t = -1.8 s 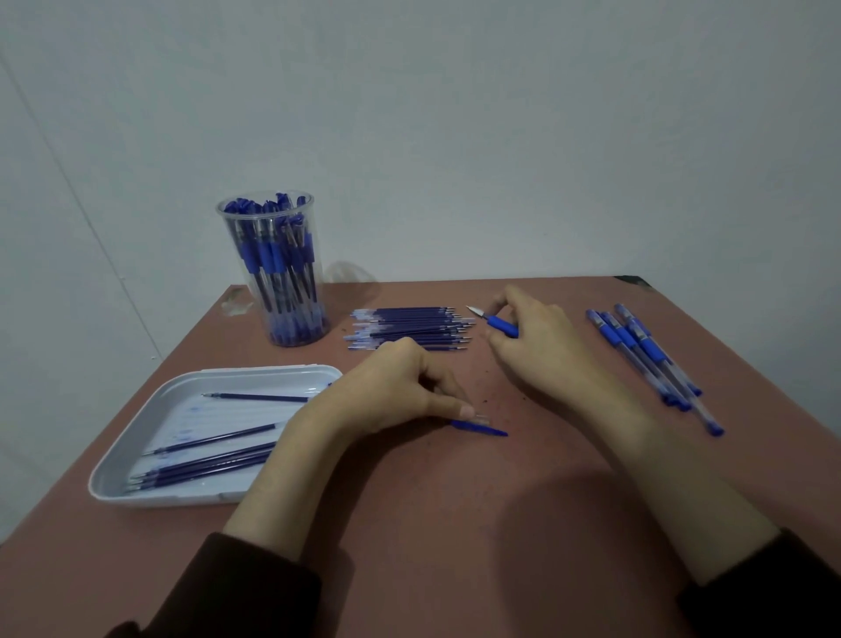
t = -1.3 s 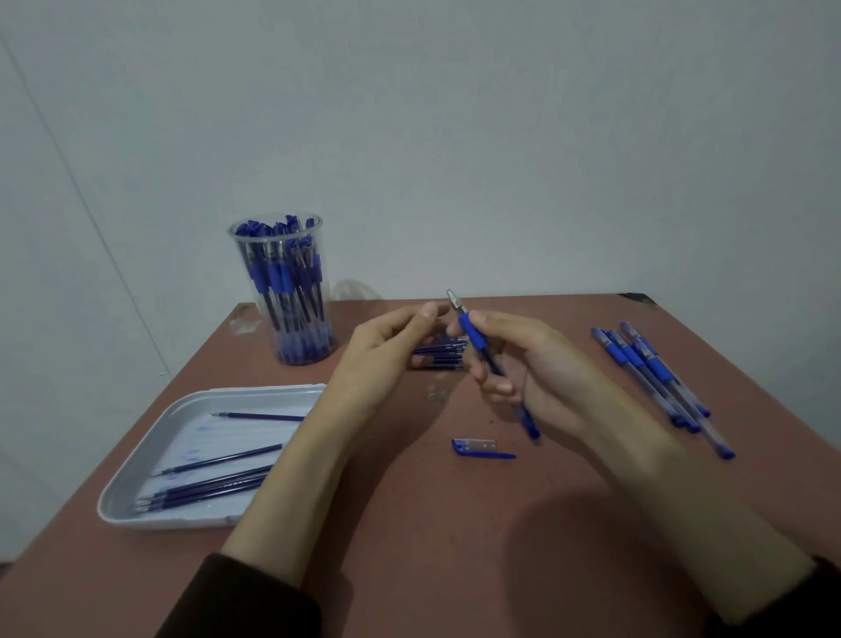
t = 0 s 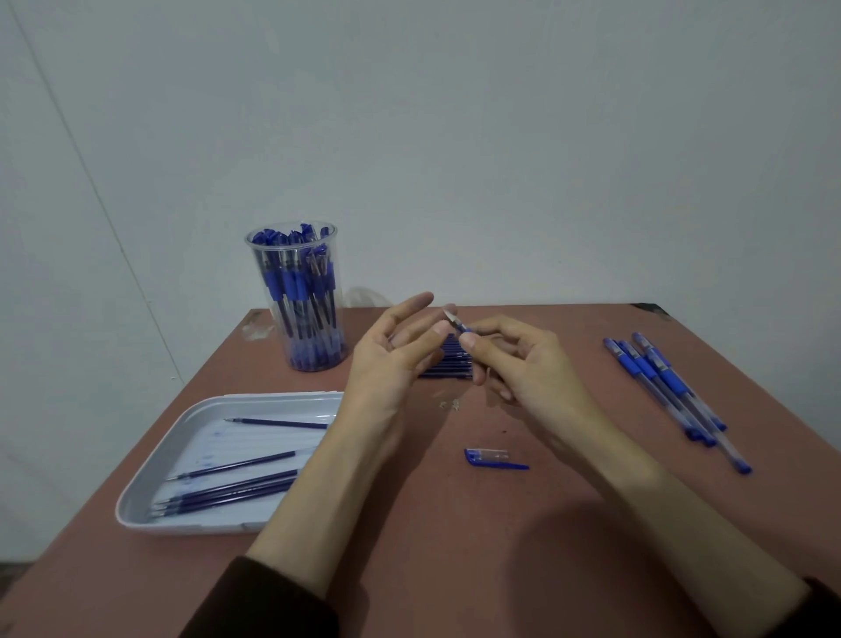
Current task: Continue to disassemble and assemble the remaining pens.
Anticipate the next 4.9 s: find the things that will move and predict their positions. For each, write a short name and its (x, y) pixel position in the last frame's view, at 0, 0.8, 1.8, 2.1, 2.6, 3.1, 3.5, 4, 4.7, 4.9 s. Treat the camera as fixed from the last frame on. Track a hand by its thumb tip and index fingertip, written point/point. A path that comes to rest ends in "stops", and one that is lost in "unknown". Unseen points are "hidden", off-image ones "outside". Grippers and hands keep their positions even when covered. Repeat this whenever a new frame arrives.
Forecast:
blue-grip pen barrel: (491, 358) (530, 349) (503, 359) (506, 364) (511, 364) (537, 351) (528, 361) (473, 390) (492, 372) (506, 361)
silver pen nose cone: (452, 320) hidden (481, 427) stops
blue ink refill: hidden (483, 326) (452, 337) (444, 335) (380, 296) (449, 355) hidden hidden hidden hidden
blue ink refill: (285, 424) (285, 424) (285, 424) (285, 424) (285, 424) (285, 424) (285, 424) (289, 429) (324, 359) (383, 298)
left hand: (449, 325)/(438, 292) (457, 365)/(460, 340) (454, 336)/(463, 330) (440, 328)/(432, 314) (376, 283)/(372, 256) (438, 365)/(455, 352) (440, 369)/(454, 354) (286, 409)/(302, 400) (305, 368)/(322, 356) (383, 323)/(391, 300)
right hand: (463, 333)/(453, 338) (493, 335)/(493, 338) (463, 352)/(457, 350) (464, 357)/(462, 353) (472, 358)/(468, 359) (510, 337)/(505, 343) (498, 346)/(490, 345) (437, 388)/(433, 387) (456, 365)/(452, 369) (466, 350)/(463, 348)

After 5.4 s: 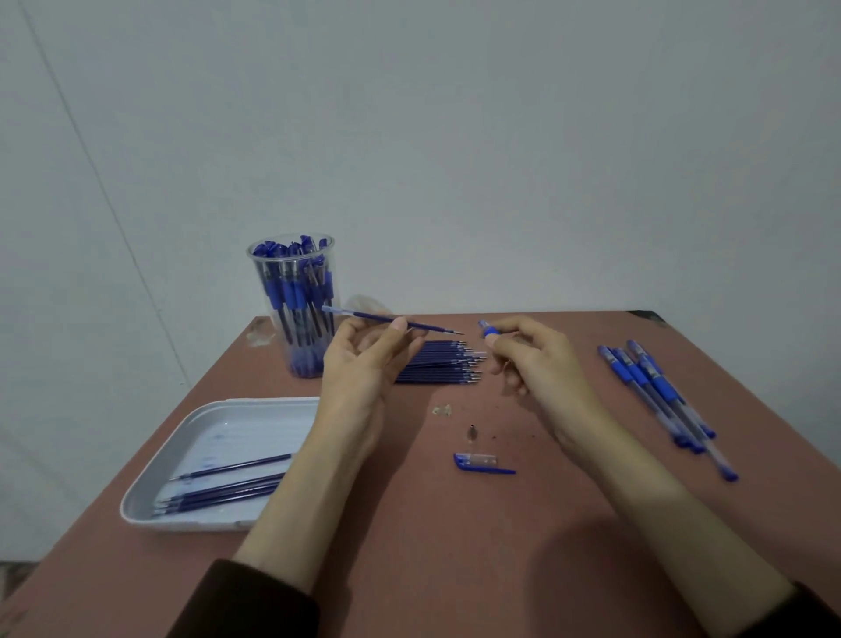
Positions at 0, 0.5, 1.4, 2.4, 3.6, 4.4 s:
blue-grip pen barrel: (511, 362) (517, 378) (504, 367) (499, 377) (501, 367) (485, 384)
silver pen nose cone: (472, 433) (472, 433) (472, 433) (472, 433) (440, 348) (437, 328)
blue ink refill: (392, 321) (424, 324) (399, 319) (482, 350) hidden hidden
left hand: (402, 321)/(395, 318) (438, 334)/(447, 316) (416, 322)/(412, 308) (455, 361)/(462, 333) (444, 352)/(431, 316) (449, 333)/(453, 323)
right hand: (484, 337)/(478, 339) (474, 309)/(472, 357) (454, 354)/(453, 352) (471, 335)/(463, 335) (458, 361)/(452, 355) (451, 348)/(438, 363)

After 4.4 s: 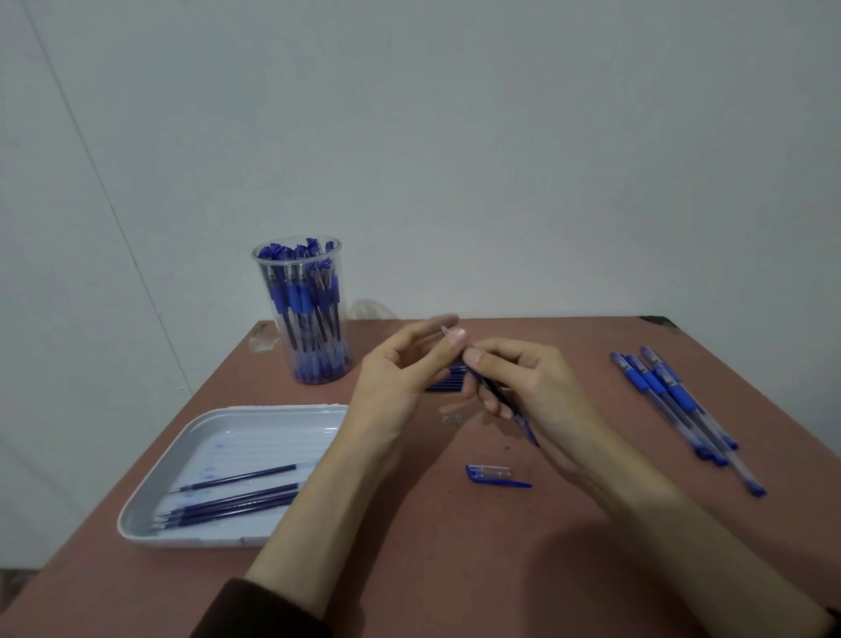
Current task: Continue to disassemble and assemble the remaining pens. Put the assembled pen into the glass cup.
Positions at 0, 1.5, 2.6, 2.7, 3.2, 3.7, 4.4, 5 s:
blue-grip pen barrel: (499, 392) (539, 384) (522, 371) (520, 374) (518, 381) (488, 372) (323, 215) (323, 306)
clear pen cap with blue clip: (495, 476) (495, 476) (434, 380) (443, 383) (447, 383) (431, 354) (321, 157) (319, 251)
silver pen nose cone: (449, 334) (496, 329) (462, 375) (460, 381) hidden hidden hidden hidden
left hand: (463, 339)/(465, 328) (517, 447)/(507, 420) (452, 386)/(457, 364) (458, 388)/(462, 367) (466, 391)/(462, 372) (423, 327)/(418, 305) (322, 291)/(237, 216) (320, 290)/(238, 218)
right hand: (464, 354)/(450, 370) (507, 347)/(491, 354) (484, 375)/(472, 369) (482, 381)/(470, 378) (477, 382)/(472, 359) (451, 364)/(427, 356) (323, 189)/(321, 137) (323, 242)/(312, 252)

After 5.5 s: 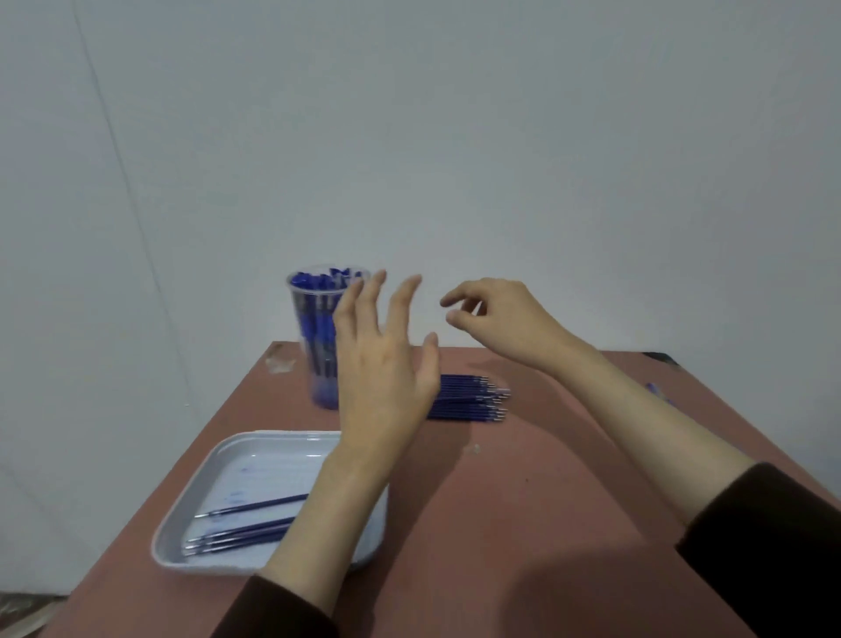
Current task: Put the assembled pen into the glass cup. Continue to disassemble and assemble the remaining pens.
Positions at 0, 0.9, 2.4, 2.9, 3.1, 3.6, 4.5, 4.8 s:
blue-grip pen barrel: hidden (737, 446) (571, 427) (590, 409) (574, 411) (555, 452) (540, 429) (545, 432)
clear pen cap with blue clip: hidden (686, 400) (481, 404) (513, 471) (521, 500) (514, 492) stops
silver pen nose cone: hidden hidden hidden (531, 371) (512, 371) (486, 372) (474, 378) (483, 372)
left hand: (426, 332)/(408, 278) (547, 400)/(549, 366) (475, 399)/(484, 384) (499, 463)/(504, 461) (515, 478)/(513, 482) (492, 380)/(508, 372) (482, 376)/(474, 374) (476, 375)/(460, 344)
right hand: (449, 309)/(437, 303) (682, 418)/(695, 417) (480, 402)/(467, 390) (547, 393)/(538, 384) (522, 391)/(513, 382) (502, 393)/(478, 424) (483, 394)/(467, 409) (491, 387)/(477, 405)

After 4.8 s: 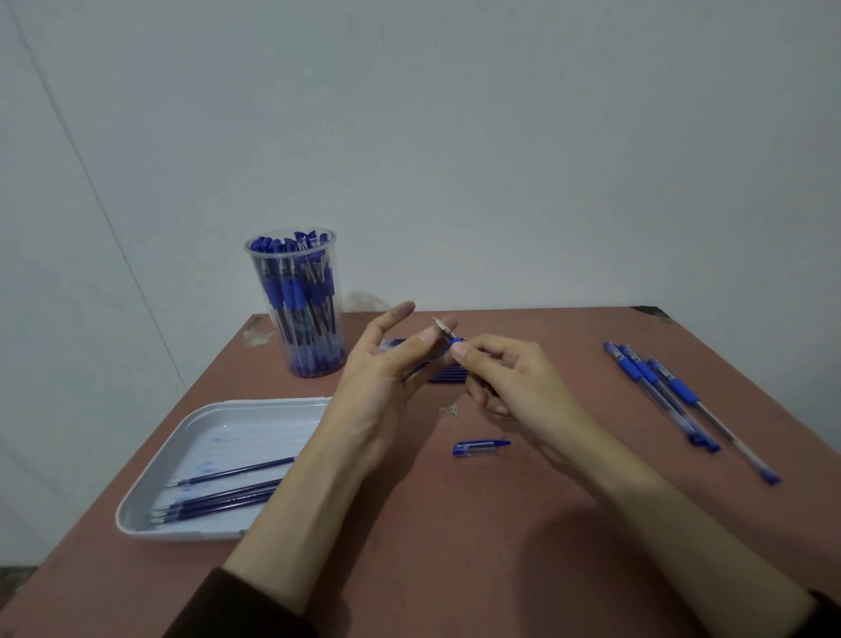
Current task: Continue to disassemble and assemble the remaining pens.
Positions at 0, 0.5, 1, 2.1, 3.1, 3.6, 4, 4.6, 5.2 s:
blue-grip pen barrel: (488, 379) (481, 377) (489, 376) (489, 376) (499, 368) (494, 382) (494, 377) (526, 348) (484, 376)
silver pen nose cone: (443, 328) (431, 336) (425, 348) (408, 334) (465, 434) stops
blue ink refill: hidden hidden hidden (435, 348) (454, 338) (428, 340) (391, 307) (441, 351) hidden
left hand: (437, 331)/(423, 302) (443, 342)/(430, 305) (443, 337)/(438, 343) (425, 326)/(423, 335) (454, 349)/(464, 343) (425, 331)/(425, 313) (362, 281)/(375, 259) (436, 344)/(445, 340) (343, 400)/(335, 371)
right hand: (455, 344)/(441, 363) (446, 352)/(435, 371) (442, 364)/(435, 365) (446, 361)/(444, 368) (459, 352)/(455, 368) (449, 366)/(450, 377) (452, 363)/(450, 371) (488, 328)/(484, 337) (448, 369)/(448, 378)

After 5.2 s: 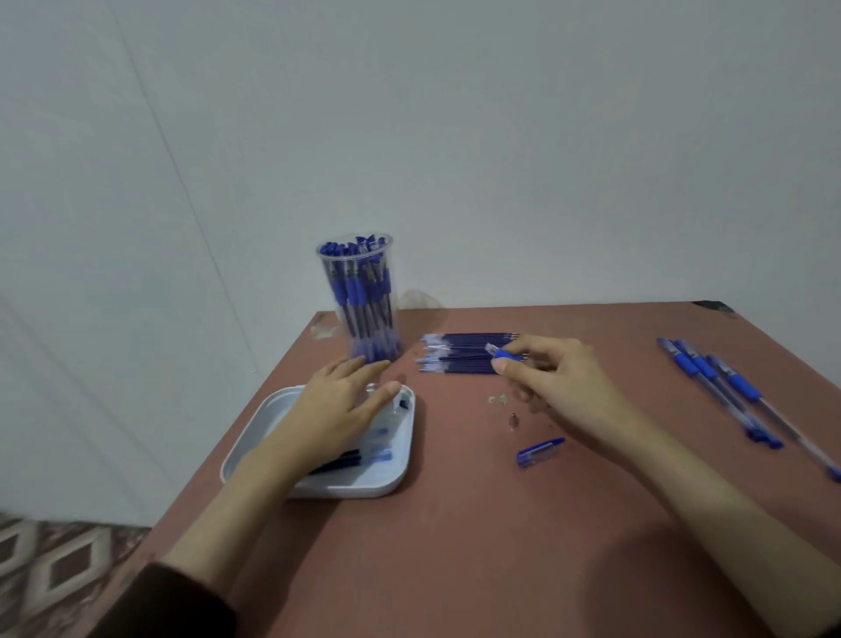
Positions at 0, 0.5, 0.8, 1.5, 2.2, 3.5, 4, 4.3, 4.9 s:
blue-grip pen barrel: (530, 367) (523, 375) (524, 378) (545, 371) (564, 348) (551, 358) stops
blue ink refill: (321, 440) (321, 440) (320, 448) (439, 368) (448, 303) (444, 309) (442, 313) (446, 316) (467, 316)
left hand: (400, 386)/(391, 362) (389, 390)/(393, 380) (359, 439)/(372, 435) (471, 351)/(481, 348) (477, 312)/(490, 312) (470, 314)/(484, 320) (471, 318)/(481, 324) (470, 316)/(480, 321) (497, 331)/(511, 330)
right hand: (495, 360)/(495, 369) (487, 371)/(486, 380) (486, 371)/(485, 380) (494, 370)/(494, 381) (523, 331)/(518, 344) (517, 353)/(506, 347) (515, 355)/(505, 344) (515, 355)/(505, 344) (510, 349)/(499, 349)

